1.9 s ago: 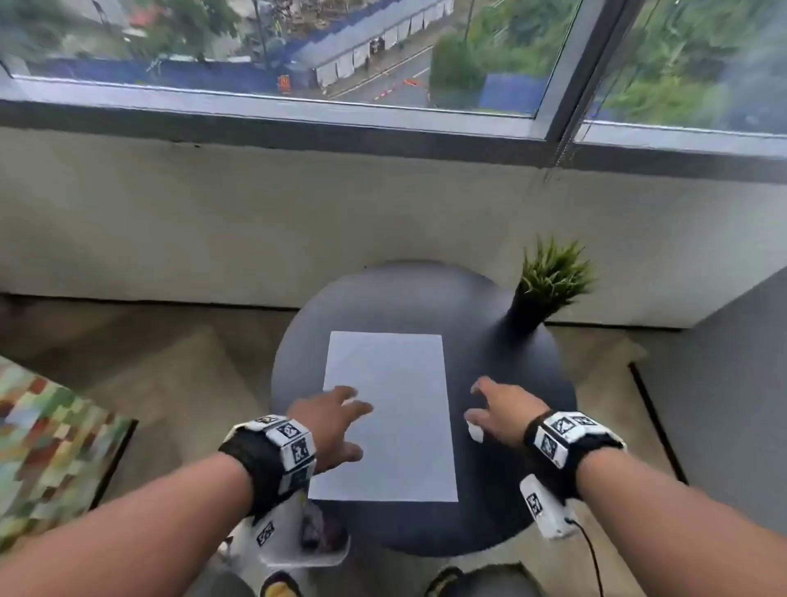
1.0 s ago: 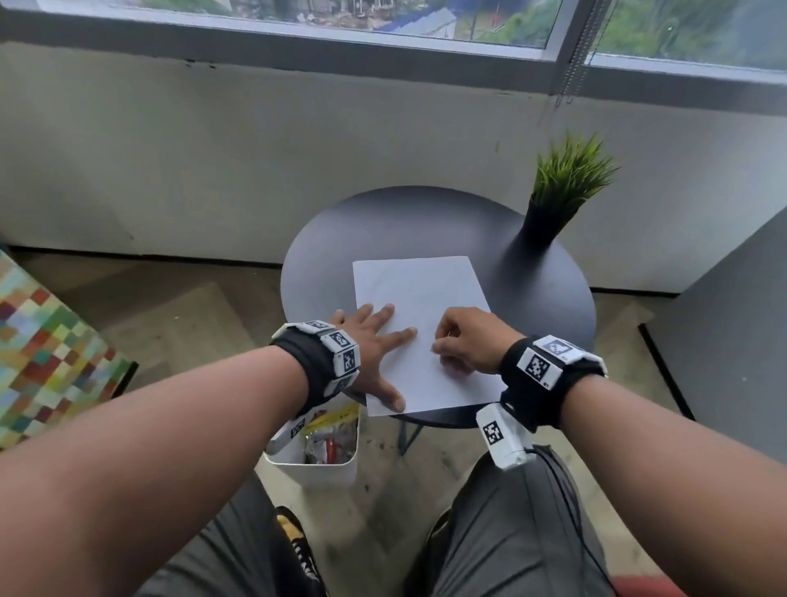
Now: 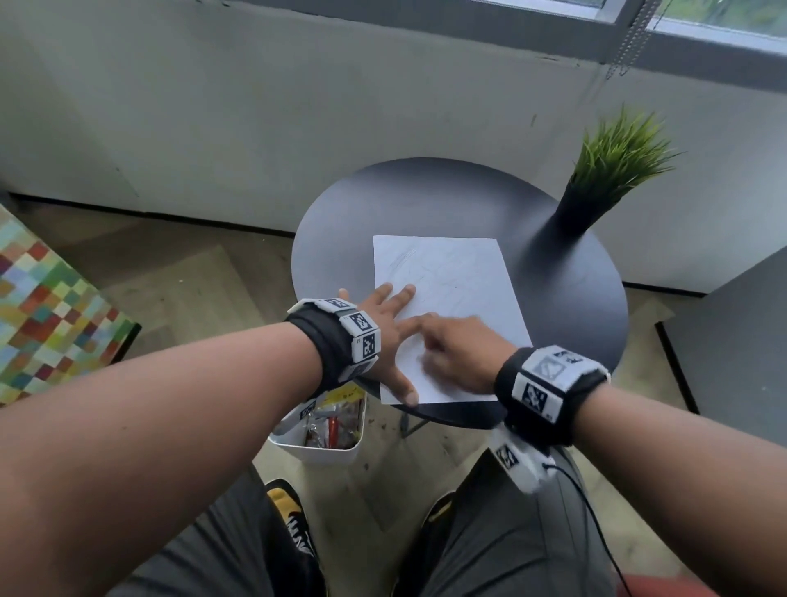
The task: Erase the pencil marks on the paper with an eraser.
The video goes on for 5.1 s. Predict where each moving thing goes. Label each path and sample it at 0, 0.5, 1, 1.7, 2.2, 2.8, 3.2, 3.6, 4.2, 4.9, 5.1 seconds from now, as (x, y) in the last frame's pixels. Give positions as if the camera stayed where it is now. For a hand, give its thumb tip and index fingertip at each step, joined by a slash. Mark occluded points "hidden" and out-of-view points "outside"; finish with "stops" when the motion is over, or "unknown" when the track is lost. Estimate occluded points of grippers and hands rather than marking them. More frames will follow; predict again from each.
small white eraser: hidden hidden hidden hidden hidden (461, 356) (463, 342) (472, 340) (471, 354) (465, 357) hidden
left hand: (415, 403)/(433, 312) (414, 402)/(438, 311) (412, 403)/(441, 314) (410, 406)/(442, 319) (397, 405)/(441, 320) (423, 402)/(438, 319) (414, 401)/(444, 319) (402, 400)/(443, 320) (415, 402)/(435, 323) (413, 403)/(448, 318) (416, 404)/(450, 315)
right hand: (428, 352)/(433, 349) (455, 337)/(461, 334) (433, 358)/(437, 350) (442, 349)/(442, 343) (444, 367)/(452, 364) (466, 354)/(471, 350) (465, 341)/(471, 338) (476, 339)/(483, 336) (472, 352)/(479, 346) (469, 353)/(474, 349) (438, 393)/(444, 389)

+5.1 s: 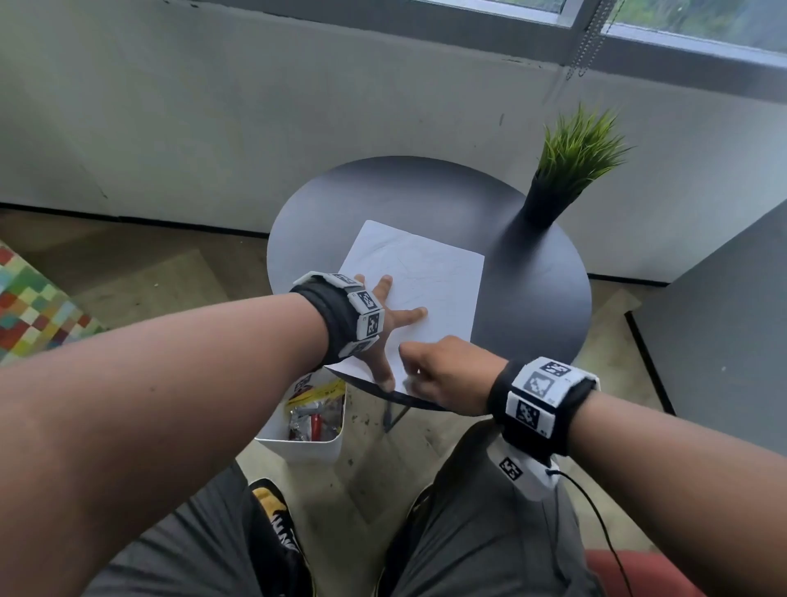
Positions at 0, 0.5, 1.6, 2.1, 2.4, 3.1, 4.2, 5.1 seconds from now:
white sheet of paper: (409, 309) (408, 308) (406, 308) (405, 308) (407, 308) (405, 307) (389, 338) (389, 339)
left hand: (392, 390)/(424, 305) (391, 391)/(423, 304) (413, 394)/(421, 306) (413, 395)/(431, 308) (416, 395)/(434, 306) (418, 398)/(437, 305) (403, 395)/(433, 310) (418, 397)/(434, 306)
right hand: (413, 378)/(419, 374) (444, 340)/(448, 335) (442, 349)/(448, 345) (431, 362)/(435, 357) (440, 356)/(447, 351) (433, 386)/(440, 380) (434, 344)/(436, 339) (450, 329)/(456, 327)

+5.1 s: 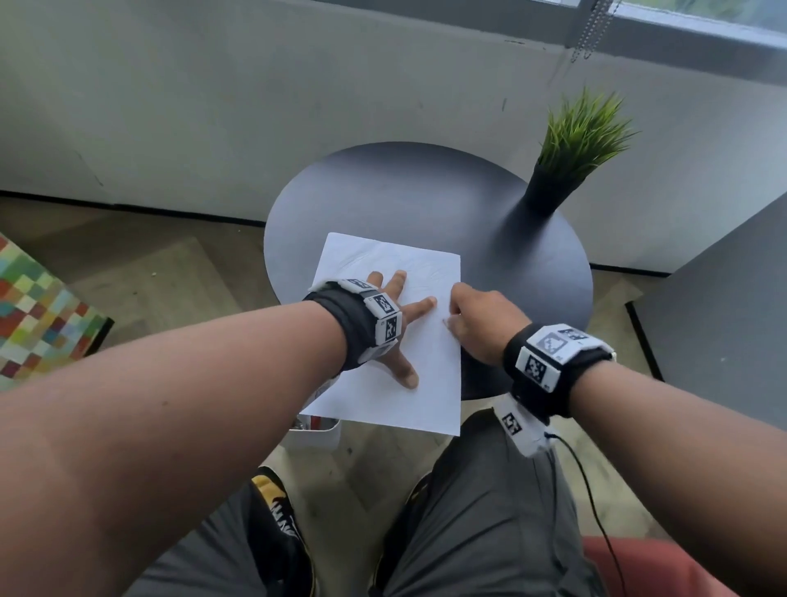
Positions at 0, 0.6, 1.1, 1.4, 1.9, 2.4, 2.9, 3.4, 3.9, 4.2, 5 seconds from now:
white sheet of paper: (387, 327) (388, 328) (398, 334) (399, 334) (399, 332) (406, 331) (418, 328) stops
small white eraser: (446, 320) (429, 329) (415, 336) (418, 332) (424, 325) (429, 318) hidden hidden hidden hidden (436, 338)
left hand: (416, 386)/(434, 295) (418, 383)/(422, 288) (400, 383)/(420, 295) (399, 383)/(420, 294) (400, 384)/(419, 293) (404, 382)/(414, 287) (399, 382)/(408, 292) stops
right hand: (449, 318)/(455, 316) (444, 310)/(448, 308) (420, 332)/(422, 328) (428, 312)/(428, 308) (411, 353)/(412, 351) (434, 317)/(441, 314) (425, 319)/(429, 315) (422, 310)/(425, 307) (420, 316)/(422, 313) (408, 350)/(413, 348) (439, 337)/(447, 334)

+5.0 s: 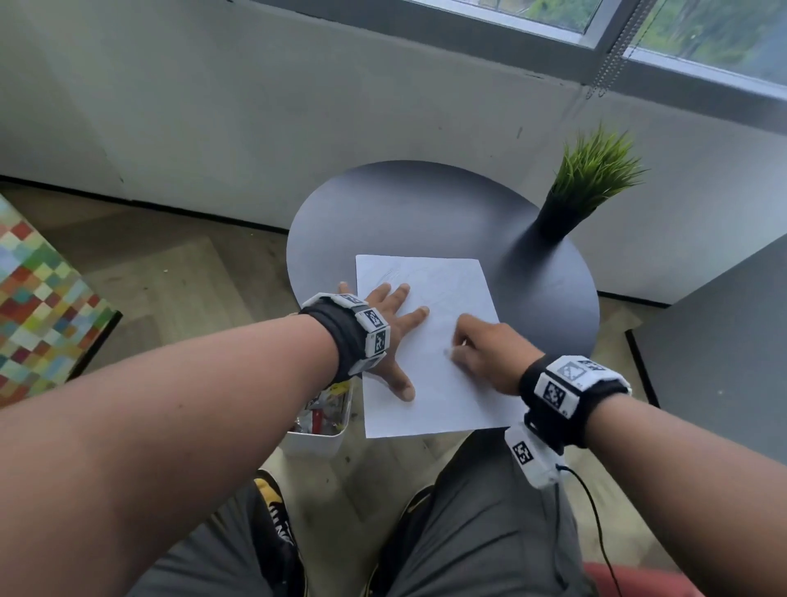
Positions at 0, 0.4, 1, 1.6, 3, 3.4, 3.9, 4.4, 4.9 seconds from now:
white sheet of paper: (432, 341) (451, 327) (455, 324) stops
small white eraser: (449, 352) (470, 333) hidden hidden (433, 334) (417, 363) hidden hidden hidden
left hand: (413, 396)/(423, 305) (411, 389)/(412, 304) (414, 387)/(406, 294) (415, 386)/(405, 294) (405, 390)/(419, 303) (404, 392)/(419, 303) (403, 395)/(419, 303) (402, 394)/(418, 303) (404, 398)/(430, 314)
right hand: (452, 351)/(459, 348) (474, 328)/(483, 329) (408, 335)/(406, 333) (402, 358)/(405, 353) (434, 331)/(437, 326) (417, 364)/(422, 355) (436, 338)/(441, 335) (429, 343)/(434, 336) (435, 372)/(440, 369)

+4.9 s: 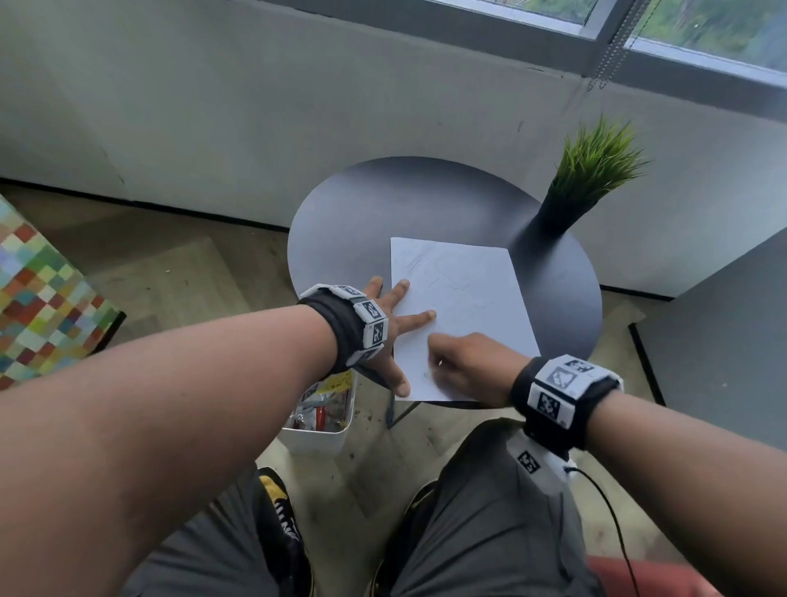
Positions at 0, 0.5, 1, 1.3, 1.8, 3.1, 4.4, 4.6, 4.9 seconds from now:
white sheet of paper: (461, 316) (462, 318) (473, 355) (472, 355) (471, 356) (471, 363) (469, 362) (464, 363) (456, 363)
small white eraser: hidden (442, 334) (448, 335) (436, 317) hidden hidden (452, 324) (443, 329) (445, 329)
left hand: (407, 394)/(432, 310) (412, 390)/(422, 306) (412, 391)/(418, 308) (413, 393)/(414, 297) (424, 380)/(413, 297) (411, 387)/(421, 303) (412, 387)/(430, 313) (428, 369)/(422, 315) (421, 381)/(411, 315)
right hand: (438, 368)/(442, 364) (444, 329)/(452, 328) (449, 331)/(454, 324) (441, 310)/(445, 306) (413, 347)/(417, 343) (415, 352)/(413, 347) (452, 321)/(460, 320) (446, 324)/(448, 323) (423, 363)/(429, 361)

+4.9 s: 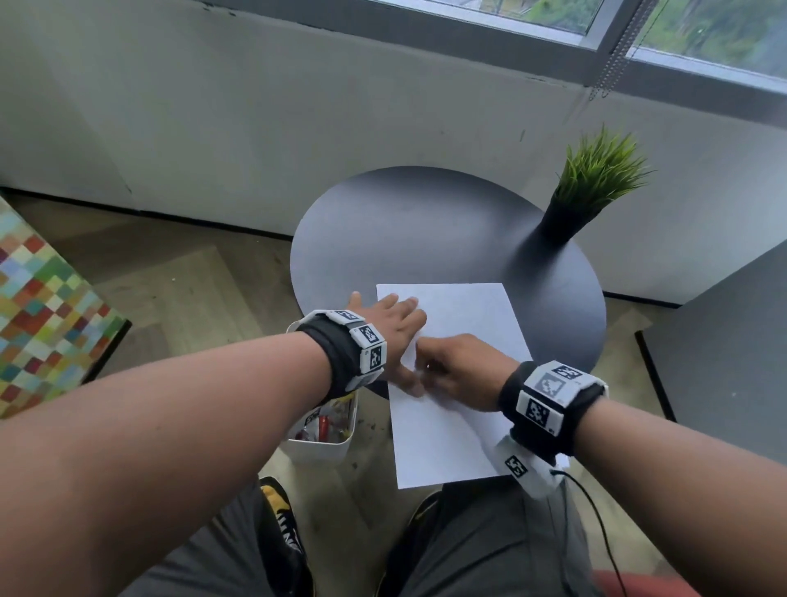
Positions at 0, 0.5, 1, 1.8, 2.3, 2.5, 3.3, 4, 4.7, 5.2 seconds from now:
white sheet of paper: (459, 374) (457, 376) (455, 378) (452, 381) (453, 379) (452, 380) (450, 379) (448, 380) (433, 374) (430, 373)
small white eraser: (447, 340) (450, 340) (439, 354) (420, 379) (461, 355) (422, 380) (464, 360) (474, 363) (473, 359) (457, 395)
left hand: (423, 393)/(413, 325) (416, 392)/(435, 319) (412, 392)/(433, 321) (417, 401)/(433, 322) (420, 402)/(440, 322) (419, 402)/(439, 322) (415, 402)/(442, 325) (411, 403)/(439, 327) (442, 399)/(451, 325) (434, 405)/(452, 327)
right hand: (425, 375)/(431, 373) (453, 339)/(460, 338) (430, 362)/(434, 358) (424, 378)/(431, 376) (461, 353)/(474, 355) (425, 380)/(431, 378) (463, 358)/(475, 358) (475, 362)/(486, 362) (479, 358)/(489, 358) (463, 394)/(475, 391)

